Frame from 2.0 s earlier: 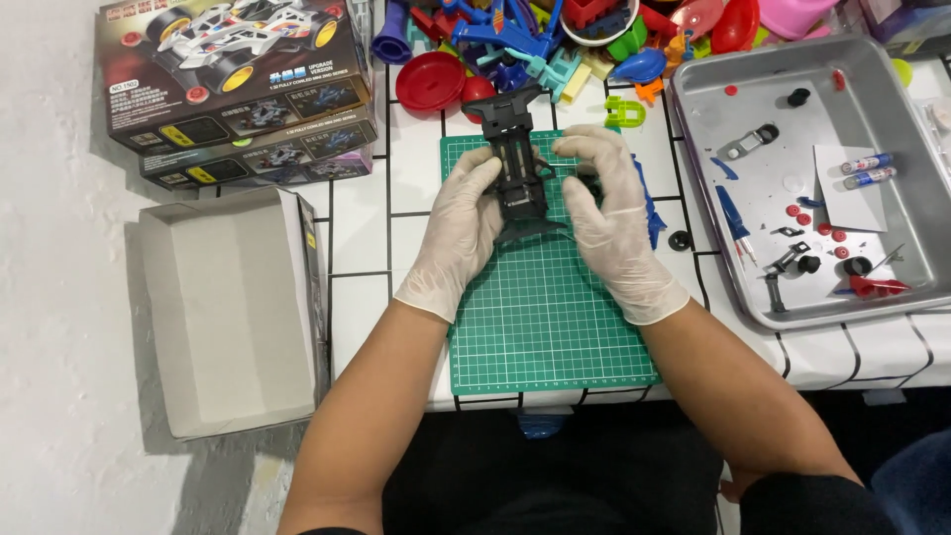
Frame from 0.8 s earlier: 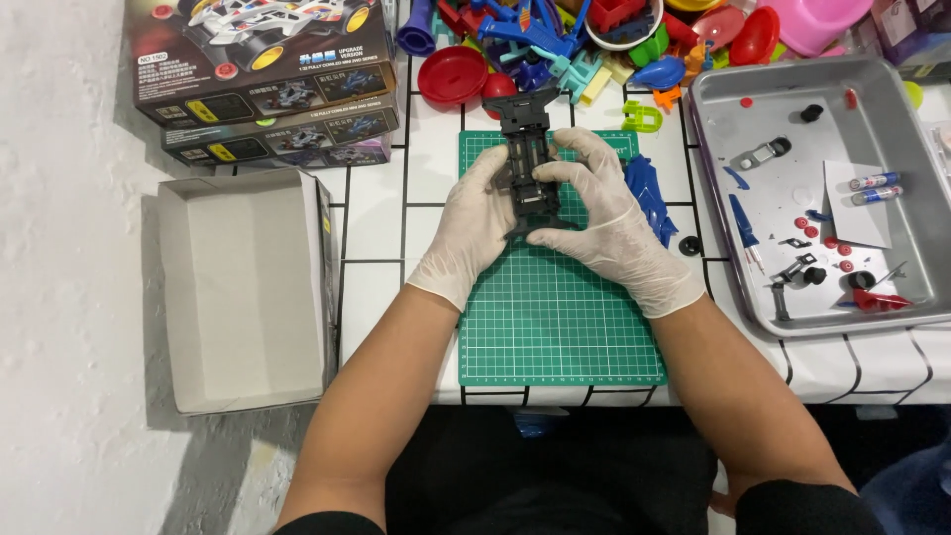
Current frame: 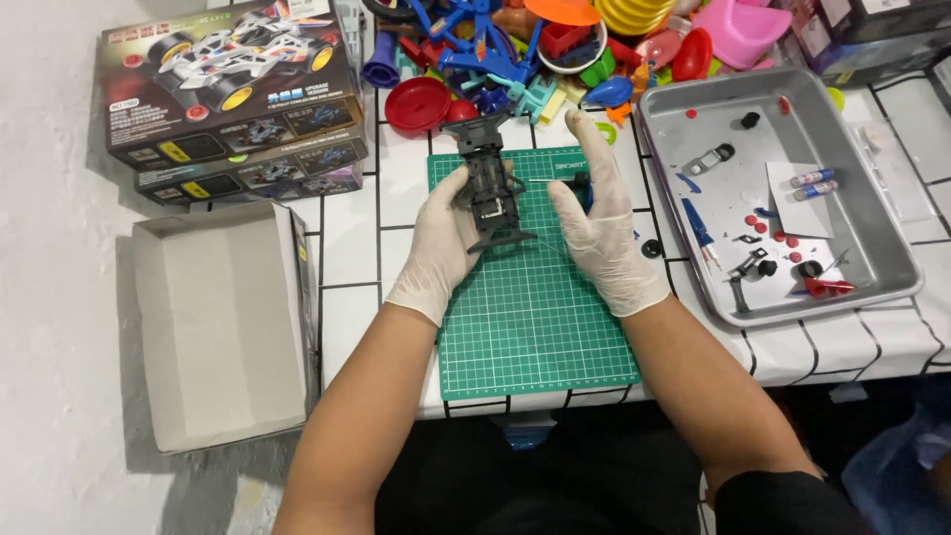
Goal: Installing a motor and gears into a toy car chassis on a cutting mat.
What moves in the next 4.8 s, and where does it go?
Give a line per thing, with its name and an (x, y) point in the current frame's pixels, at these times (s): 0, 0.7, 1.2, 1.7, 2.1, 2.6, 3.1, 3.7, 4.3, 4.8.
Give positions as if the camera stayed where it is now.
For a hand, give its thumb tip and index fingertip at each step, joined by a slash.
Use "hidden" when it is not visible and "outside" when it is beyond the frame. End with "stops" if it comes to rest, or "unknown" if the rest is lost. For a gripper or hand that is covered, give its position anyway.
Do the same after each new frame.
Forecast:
colorful sticker sheet with white back: (799, 201) (799, 201) (799, 201) (799, 201) (799, 201) (799, 201) (788, 191) (817, 160) (753, 188) (753, 188)
pair of blue and white batteries: (813, 184) (813, 184) (813, 184) (813, 184) (813, 184) (813, 184) (813, 184) (819, 162) (802, 203) (802, 203)
flat red plastic piece: (828, 287) (828, 287) (828, 287) (828, 287) (828, 287) (828, 287) (828, 287) (828, 287) (828, 287) (847, 250)
right hand: (545, 181)/(574, 116) (834, 211)/(825, 180) (819, 273)/(815, 258) (790, 248)/(787, 237) (857, 262)/(831, 258) (838, 240)/(832, 215) (782, 239)/(795, 205) (857, 148)/(846, 155) (825, 257)/(822, 253) (857, 238)/(839, 250)

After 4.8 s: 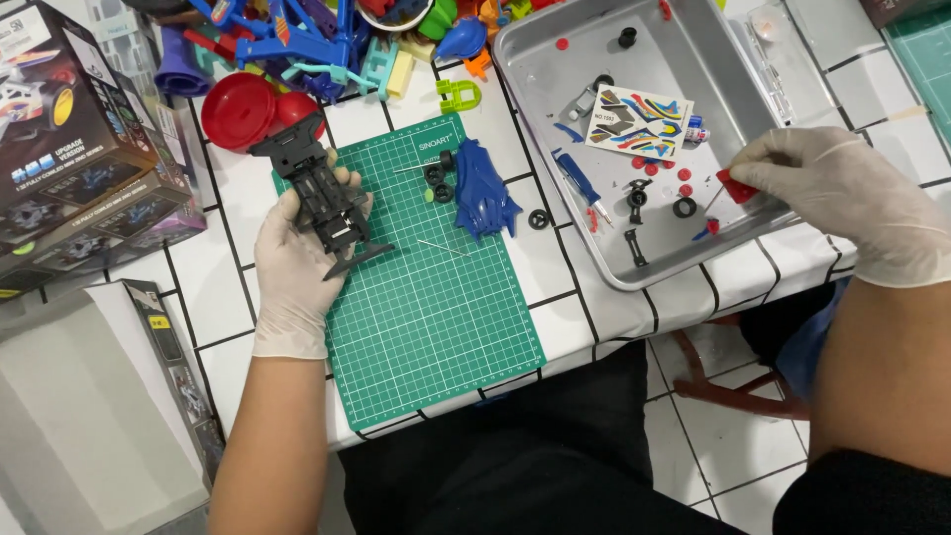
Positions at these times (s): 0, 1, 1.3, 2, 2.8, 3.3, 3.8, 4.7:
black toy car chassis: (321, 198) (321, 197) (318, 196) (319, 197) (316, 199) (327, 196) (333, 193) (348, 189)
flat red plastic piece: (737, 186) (669, 224) stops
left hand: (296, 189)/(329, 158) (294, 188)/(328, 156) (293, 190)/(327, 160) (287, 189)/(317, 164) (288, 187)/(312, 167) (298, 185)/(315, 170) (304, 182)/(321, 163) (318, 186)/(339, 157)
right hand: (743, 173)/(729, 187) (750, 184)/(735, 198) (738, 186)/(742, 199) (506, 203)/(512, 175) (360, 196)/(361, 164) (375, 194)/(377, 167) (365, 211)/(367, 200) (342, 232)/(327, 220)

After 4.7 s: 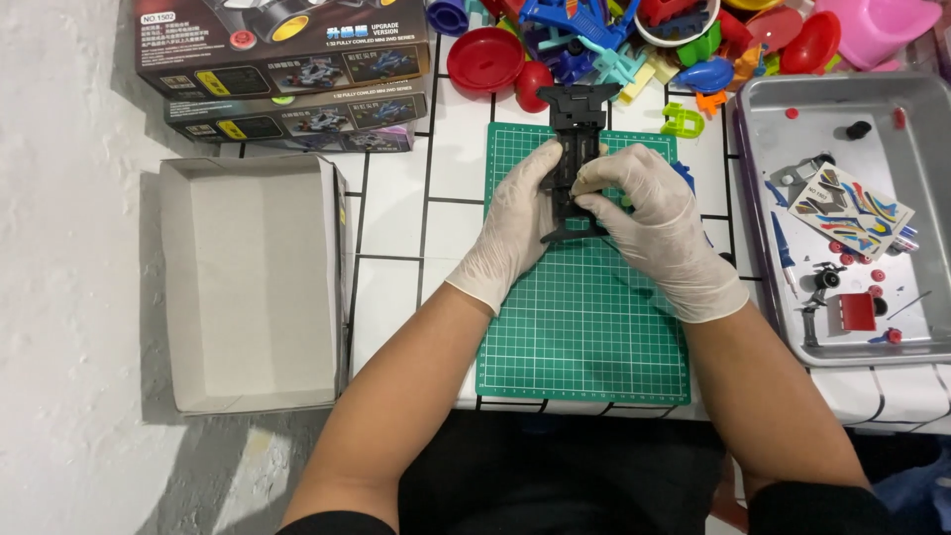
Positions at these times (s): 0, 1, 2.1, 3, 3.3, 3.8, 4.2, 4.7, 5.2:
right hand: (573, 195)/(578, 177) (572, 189)/(563, 171) (572, 187)/(571, 167) (570, 179)/(557, 158) (574, 185)/(566, 157) (575, 181)/(576, 159) (574, 186)/(574, 164) (592, 193)/(571, 192) (584, 198)/(560, 185)

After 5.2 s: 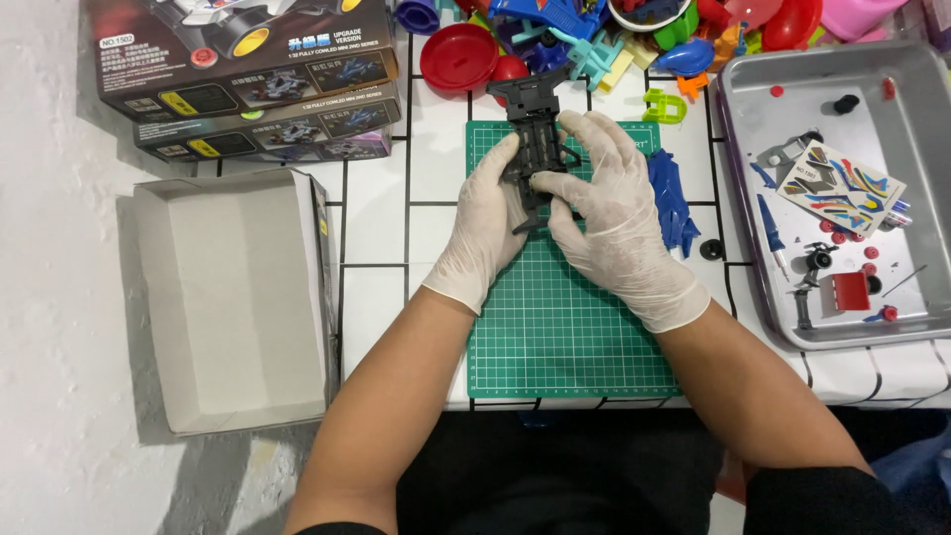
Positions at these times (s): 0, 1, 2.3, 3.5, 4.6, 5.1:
right hand: (563, 194)/(537, 183) (564, 193)/(536, 175) (580, 178)/(569, 142) (543, 232)/(559, 138) (668, 143)/(682, 98) (843, 163)/(824, 136)

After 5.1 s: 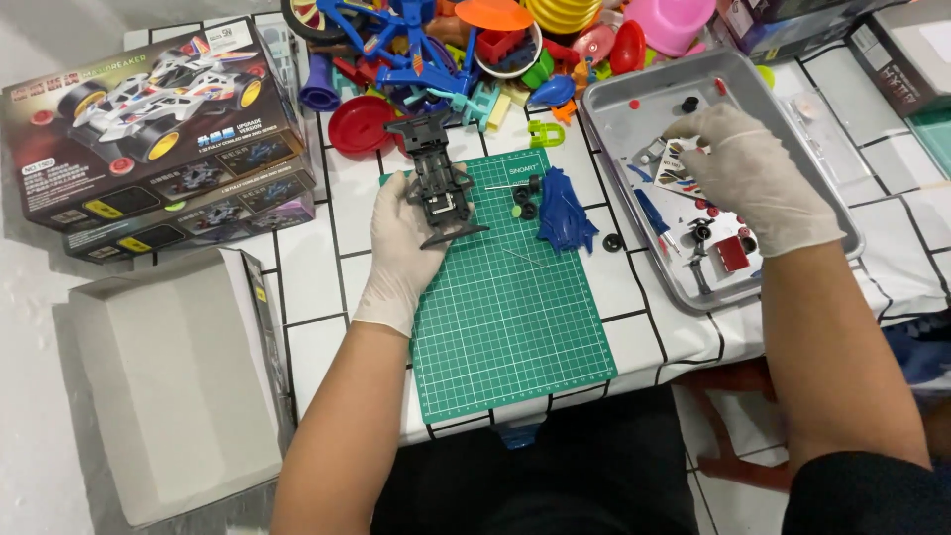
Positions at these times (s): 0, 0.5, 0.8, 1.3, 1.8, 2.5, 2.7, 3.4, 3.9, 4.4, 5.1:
small silver motor with blue end: (649, 155) (651, 149) (649, 104) (488, 146) (444, 205) (439, 207) (438, 204) (432, 203) (429, 205) stops
left hand: (403, 173)/(441, 163) (402, 171)/(439, 162) (403, 170)/(442, 159) (404, 172)/(437, 159) (420, 181)/(439, 169) (429, 183)/(443, 157) (428, 182)/(443, 158) (430, 189)/(441, 167) (436, 189)/(444, 167) (434, 187)/(443, 166) (440, 198)/(445, 171)
right hand: (680, 152)/(663, 134) (649, 157)/(643, 145) (649, 99)/(639, 81) (501, 139)/(495, 143) (446, 218)/(440, 192) (442, 218)/(436, 205) (443, 213)/(436, 201) (438, 213)/(433, 200) stops

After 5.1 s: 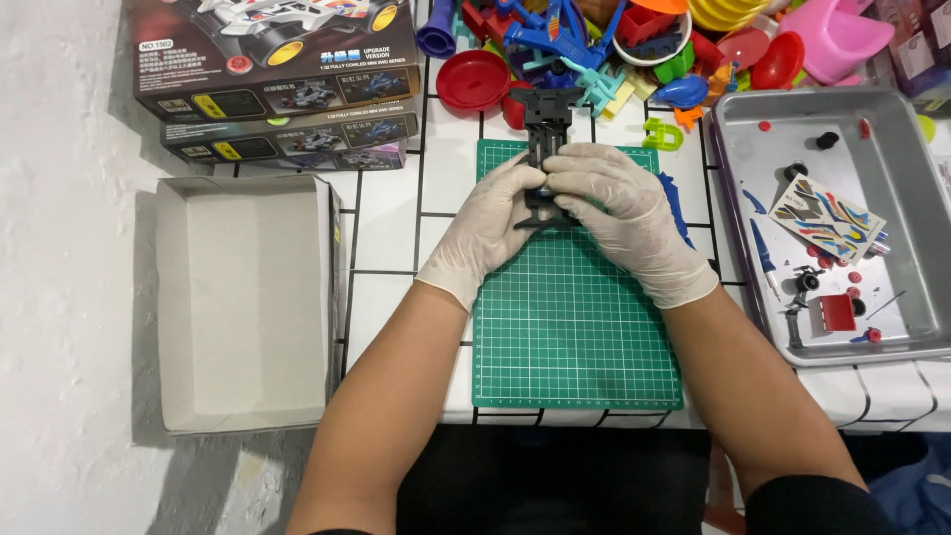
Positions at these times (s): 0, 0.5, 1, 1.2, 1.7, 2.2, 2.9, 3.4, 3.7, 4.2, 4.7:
black toy car chassis: (547, 158) (550, 154) (550, 155) (550, 155) (548, 142) (596, 131) (606, 135) (608, 143) (595, 122) (588, 119) (576, 117)
small silver motor with blue end: (545, 190) (554, 189) (556, 185) (555, 187) (551, 177) (582, 162) (586, 170) (585, 173) (579, 162) (568, 163) (569, 158)
left hand: (547, 180)/(559, 151) (564, 182)/(564, 144) (572, 183)/(569, 144) (572, 184)/(569, 143) (561, 182)/(557, 122) (582, 173)/(573, 136) (594, 177)/(583, 155) (593, 175)/(585, 152) (585, 166)/(572, 144) (576, 165)/(566, 149) (570, 157)/(557, 147)
right hand: (549, 195)/(549, 175) (559, 179)/(580, 125) (551, 179)/(562, 129) (550, 180)/(561, 134) (558, 189)/(578, 119) (569, 174)/(592, 139) (594, 163)/(594, 149) (595, 172)/(589, 147) (599, 165)/(605, 124) (588, 172)/(578, 148) (556, 187)/(582, 135)

